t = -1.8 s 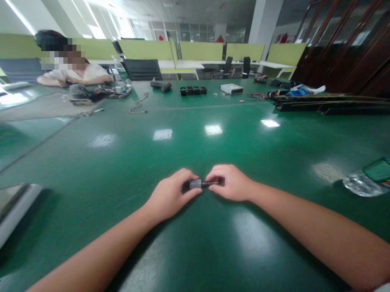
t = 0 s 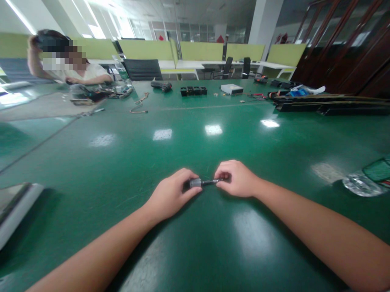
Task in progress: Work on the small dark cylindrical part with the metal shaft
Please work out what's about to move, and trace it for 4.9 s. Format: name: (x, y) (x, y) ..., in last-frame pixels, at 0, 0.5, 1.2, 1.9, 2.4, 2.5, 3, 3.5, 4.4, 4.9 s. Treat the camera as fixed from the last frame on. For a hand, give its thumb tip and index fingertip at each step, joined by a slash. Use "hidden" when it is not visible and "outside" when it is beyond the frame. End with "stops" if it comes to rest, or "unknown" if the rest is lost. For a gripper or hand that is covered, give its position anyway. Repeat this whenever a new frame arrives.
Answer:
right hand: (219, 185)/(217, 183) (224, 180)/(222, 179) (215, 185)/(206, 177) (211, 189)/(206, 182) (207, 189)/(204, 182) (207, 189)/(205, 183) (208, 188)/(205, 185) (209, 188)/(206, 185) (209, 189)/(209, 185) (213, 186)/(212, 184)

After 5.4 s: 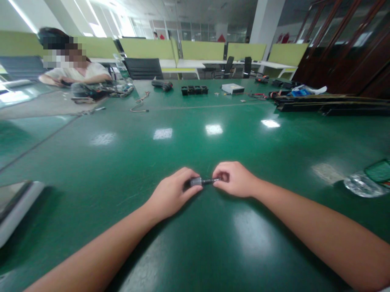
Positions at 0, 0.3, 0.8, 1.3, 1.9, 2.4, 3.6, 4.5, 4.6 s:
right hand: (216, 184)/(215, 182) (218, 184)/(218, 182) (220, 183)/(219, 181) (224, 180)/(222, 179) (219, 190)/(202, 176) (214, 189)/(204, 177) (207, 187)/(204, 184) (208, 187)/(206, 185) (208, 188)/(207, 185)

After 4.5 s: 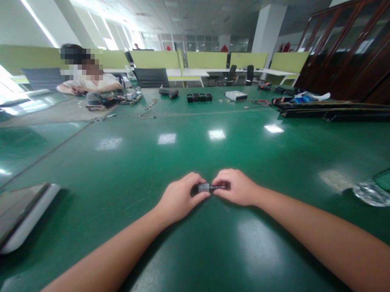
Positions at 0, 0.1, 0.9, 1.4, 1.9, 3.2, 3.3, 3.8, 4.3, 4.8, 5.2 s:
right hand: (215, 192)/(213, 190) (215, 192)/(214, 190) (218, 192)/(216, 189) (221, 190)/(219, 189) (223, 189)/(222, 188) (228, 189)/(228, 188) (227, 189)/(227, 188) (225, 194)/(213, 178) (222, 194)/(215, 185) (217, 195)/(211, 187) (216, 192)/(212, 189)

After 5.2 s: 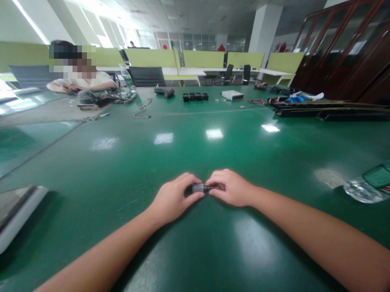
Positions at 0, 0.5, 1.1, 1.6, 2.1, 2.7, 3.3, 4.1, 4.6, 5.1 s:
right hand: (210, 193)/(206, 190) (213, 194)/(209, 191) (213, 195)/(210, 190) (214, 193)/(212, 190) (216, 191)/(214, 188) (217, 190)/(216, 188) (220, 189)/(219, 187) (219, 189)/(217, 187) (216, 193)/(208, 185) (211, 192)/(207, 188)

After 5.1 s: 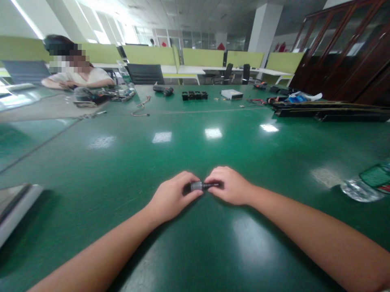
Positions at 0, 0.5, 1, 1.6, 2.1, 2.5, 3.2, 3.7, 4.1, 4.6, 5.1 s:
right hand: (210, 190)/(206, 187) (207, 190)/(204, 187) (207, 190)/(204, 188) (207, 191)/(204, 189) (208, 191)/(206, 190) (209, 191)/(206, 189) (208, 192)/(209, 190) (210, 192)/(210, 190) (213, 191)/(214, 189) (219, 188)/(219, 187) (221, 187)/(222, 186)

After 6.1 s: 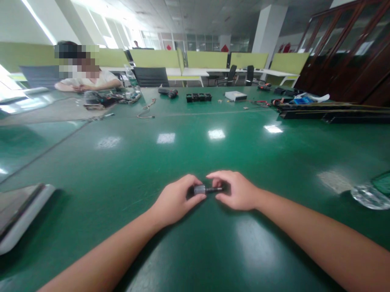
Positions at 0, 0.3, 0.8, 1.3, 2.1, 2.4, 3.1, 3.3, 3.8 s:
right hand: (219, 197)/(207, 180) (218, 196)/(209, 183) (216, 195)/(209, 187) (213, 196)/(209, 188) (211, 193)/(210, 189) (211, 193)/(211, 190) stops

